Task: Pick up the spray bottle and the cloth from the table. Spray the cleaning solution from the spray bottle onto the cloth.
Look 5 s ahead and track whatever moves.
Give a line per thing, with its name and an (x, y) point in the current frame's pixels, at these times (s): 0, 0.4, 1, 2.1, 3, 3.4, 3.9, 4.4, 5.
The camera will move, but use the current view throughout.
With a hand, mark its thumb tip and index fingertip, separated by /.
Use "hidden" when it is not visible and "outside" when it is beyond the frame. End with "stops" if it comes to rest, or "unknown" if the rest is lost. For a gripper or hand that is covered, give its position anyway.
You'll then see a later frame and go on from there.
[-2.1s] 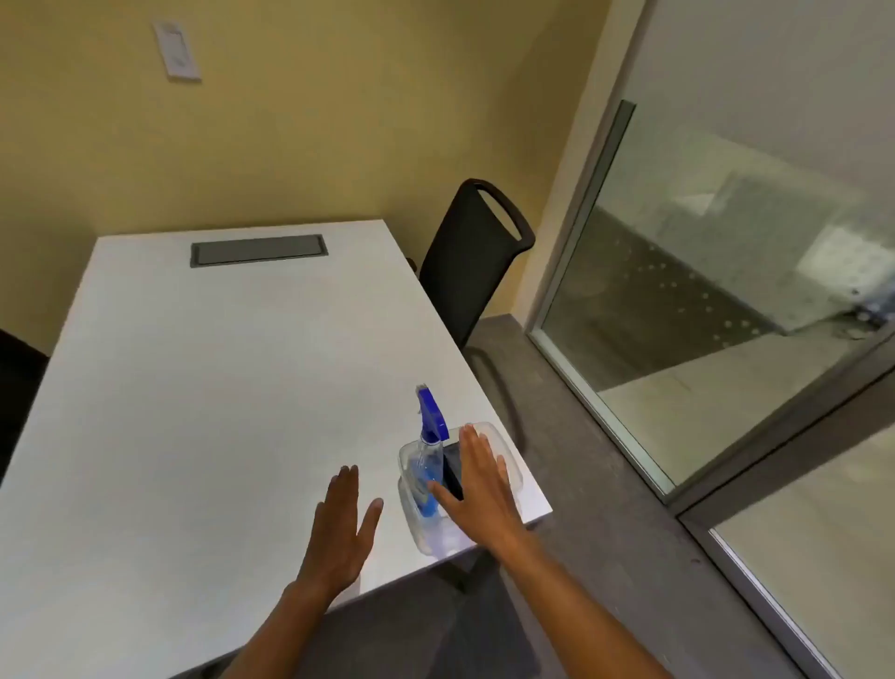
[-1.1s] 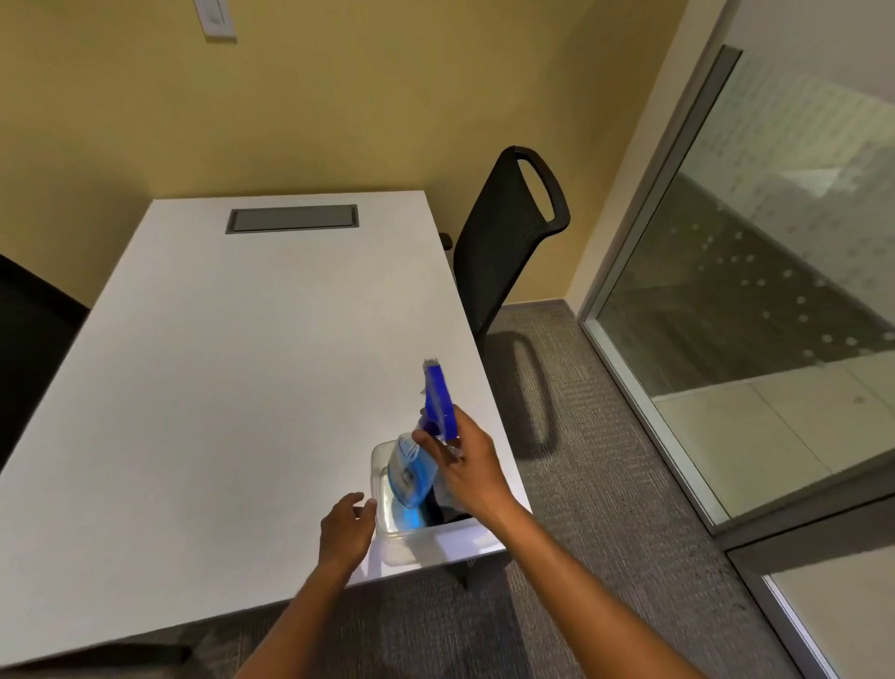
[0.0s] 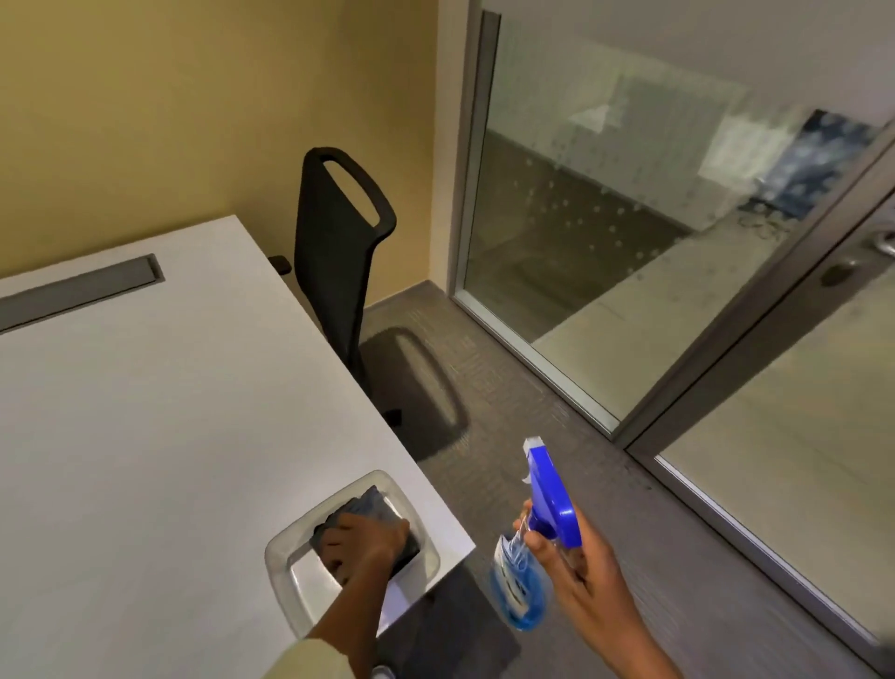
blue spray bottle: (533, 543) (552, 556) (536, 551) (563, 601) (542, 585) (542, 576) (529, 570) (411, 466) (324, 494)
folded gray cloth: (364, 532) (370, 532) (362, 546) (424, 505) (445, 475) (442, 470) (390, 471) (249, 525) (184, 564)
left hand: (401, 515)/(331, 522) (396, 528)/(331, 532) (351, 546)/(345, 550) (398, 560)/(427, 494) (424, 523)/(450, 465) (421, 519)/(447, 464) (372, 519)/(391, 461) (232, 570)/(248, 519) (166, 613)/(182, 558)
right hand: (525, 540)/(525, 498) (540, 551)/(541, 522) (524, 547)/(523, 524) (523, 583)/(509, 513) (500, 585)/(493, 519) (494, 569)/(493, 533) (493, 554)/(488, 512) (399, 448)/(402, 422) (295, 479)/(316, 453)

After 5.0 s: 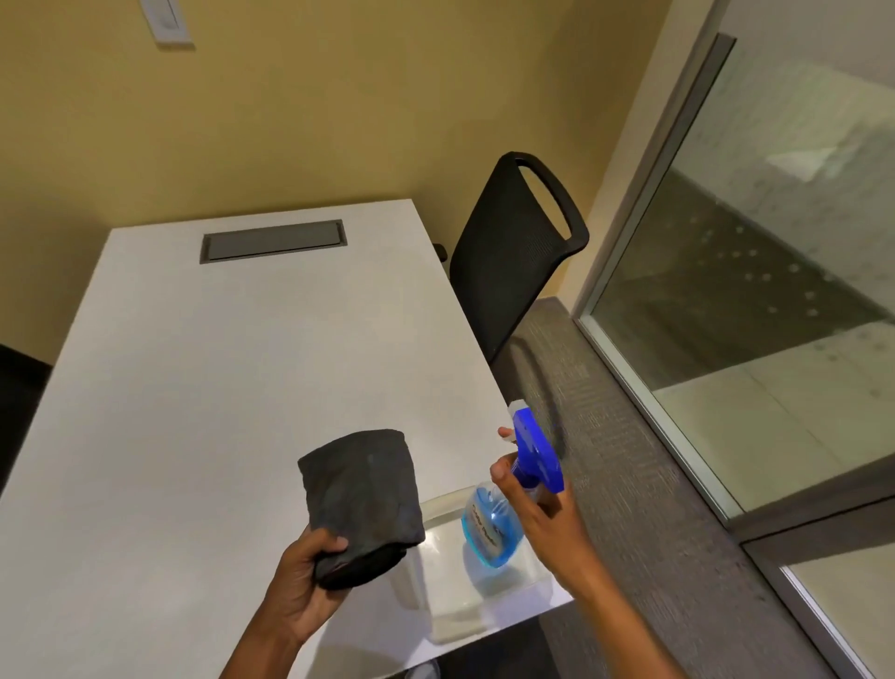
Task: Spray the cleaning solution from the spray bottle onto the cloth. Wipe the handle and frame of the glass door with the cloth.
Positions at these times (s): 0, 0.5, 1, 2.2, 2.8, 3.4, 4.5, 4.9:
blue spray bottle: (510, 493) (461, 527) (459, 527) hidden hidden hidden hidden hidden
folded gray cloth: (362, 507) (353, 503) (356, 471) outside outside outside outside outside
left hand: (347, 545)/(361, 501) (337, 539)/(348, 498) (338, 506)/(350, 465) outside outside outside outside outside
right hand: (495, 470)/(500, 449) (440, 511)/(457, 479) (439, 521)/(468, 479) outside outside outside outside outside

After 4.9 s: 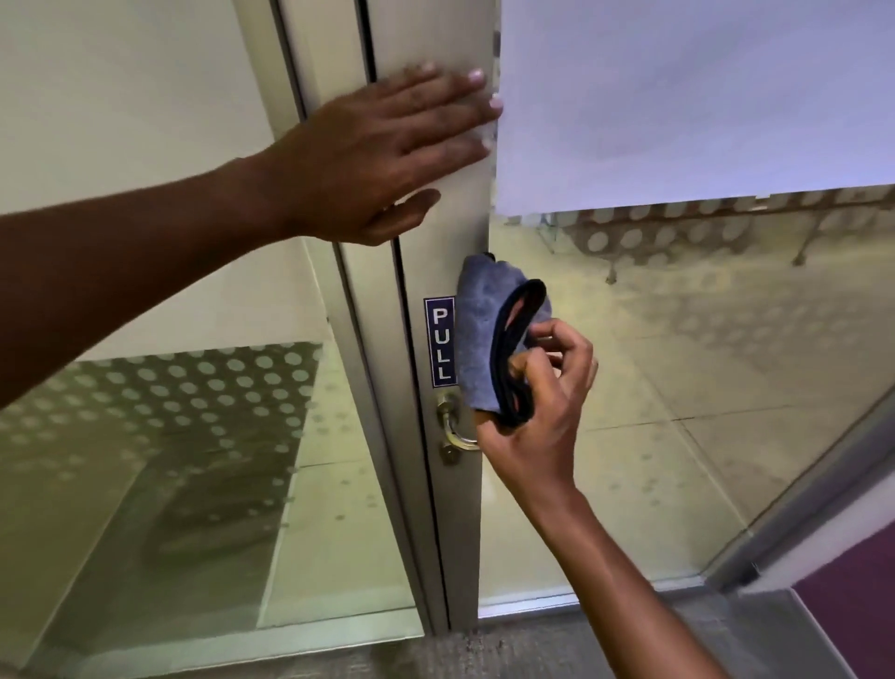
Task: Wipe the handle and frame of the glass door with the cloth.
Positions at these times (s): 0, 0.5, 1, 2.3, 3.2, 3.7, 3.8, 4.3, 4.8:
folded gray cloth: (498, 340) (467, 322) (459, 384) (456, 361) (467, 334) (456, 391) (457, 387) (451, 380) (446, 411)
left hand: (439, 172)/(478, 113) (434, 195)/(478, 132) (435, 198)/(481, 125) (444, 204)/(488, 125) (446, 204)/(492, 122) (447, 206)/(494, 122) (446, 203)/(494, 121) (446, 207)/(493, 119) (445, 209)/(490, 114)
right hand: (487, 390)/(506, 381) (448, 374)/(465, 323) (447, 421)/(447, 385) (450, 398)/(444, 365) (463, 376)/(456, 340) (440, 420)/(442, 387) (446, 417)/(446, 384) (442, 415)/(440, 376) (436, 445)/(449, 400)

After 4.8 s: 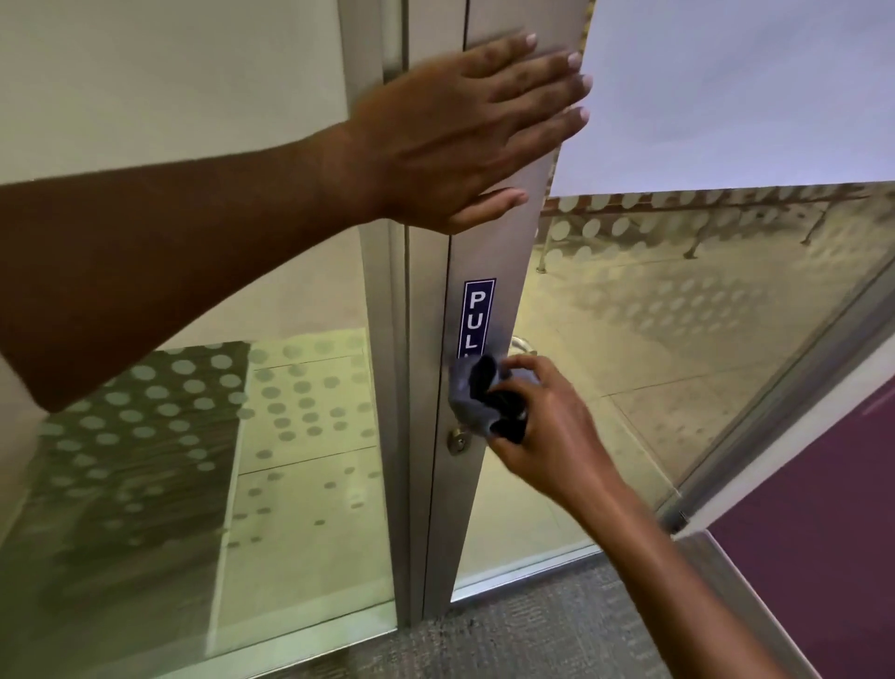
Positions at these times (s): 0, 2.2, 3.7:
folded gray cloth: (488, 398) (481, 435) (563, 409)
right hand: (482, 433)/(489, 387) (491, 487)/(486, 403) (552, 386)/(574, 385)

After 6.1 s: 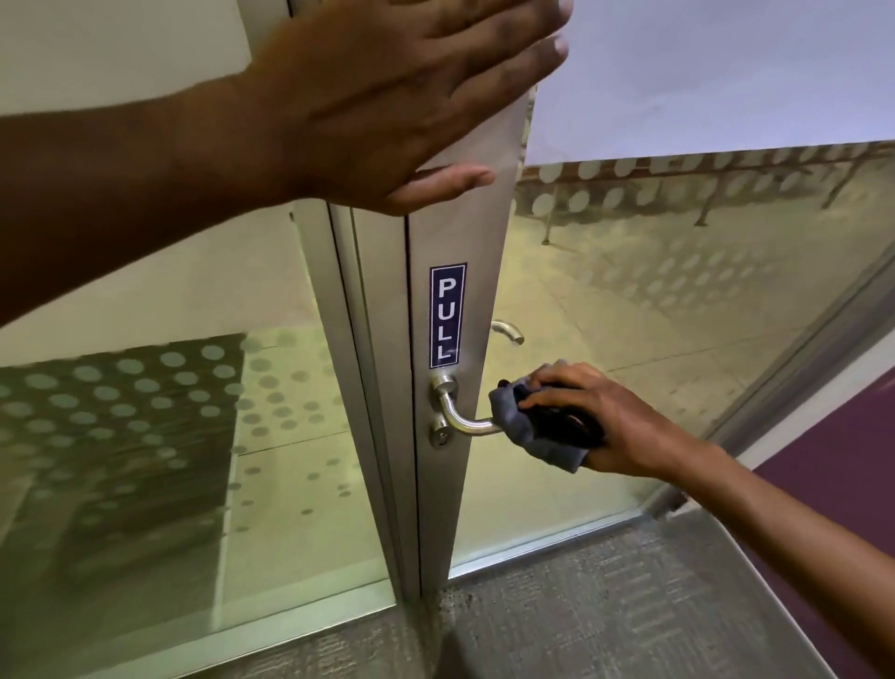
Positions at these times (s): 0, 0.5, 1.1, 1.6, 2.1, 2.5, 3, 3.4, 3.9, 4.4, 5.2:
folded gray cloth: hidden (444, 425) (549, 413) (545, 425) (456, 455) (491, 439) (662, 405) (455, 430) (515, 421) (580, 386) (748, 397)

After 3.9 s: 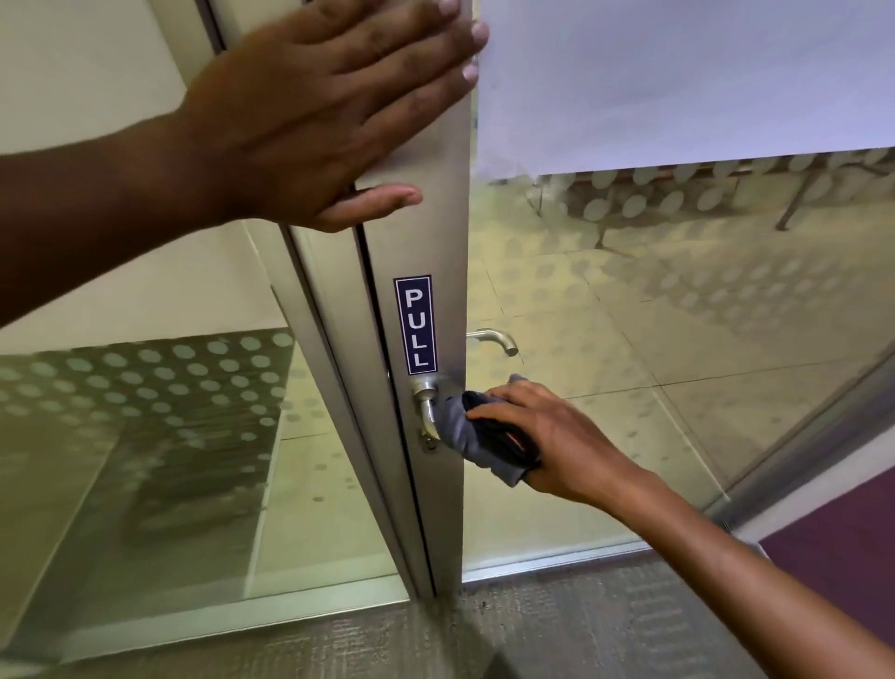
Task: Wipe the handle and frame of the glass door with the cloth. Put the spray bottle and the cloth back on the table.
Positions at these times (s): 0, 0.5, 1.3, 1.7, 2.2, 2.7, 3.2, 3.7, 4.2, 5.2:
folded gray cloth: (487, 434) (557, 403) (713, 432) outside hidden hidden hidden hidden hidden hidden
left hand: (419, 172)/(467, 32) (423, 184)/(472, 33) (537, 449)/(494, 325) outside/(546, 605) unknown
right hand: (497, 470)/(468, 405) (571, 435)/(554, 366) (715, 457)/(746, 369) outside unknown

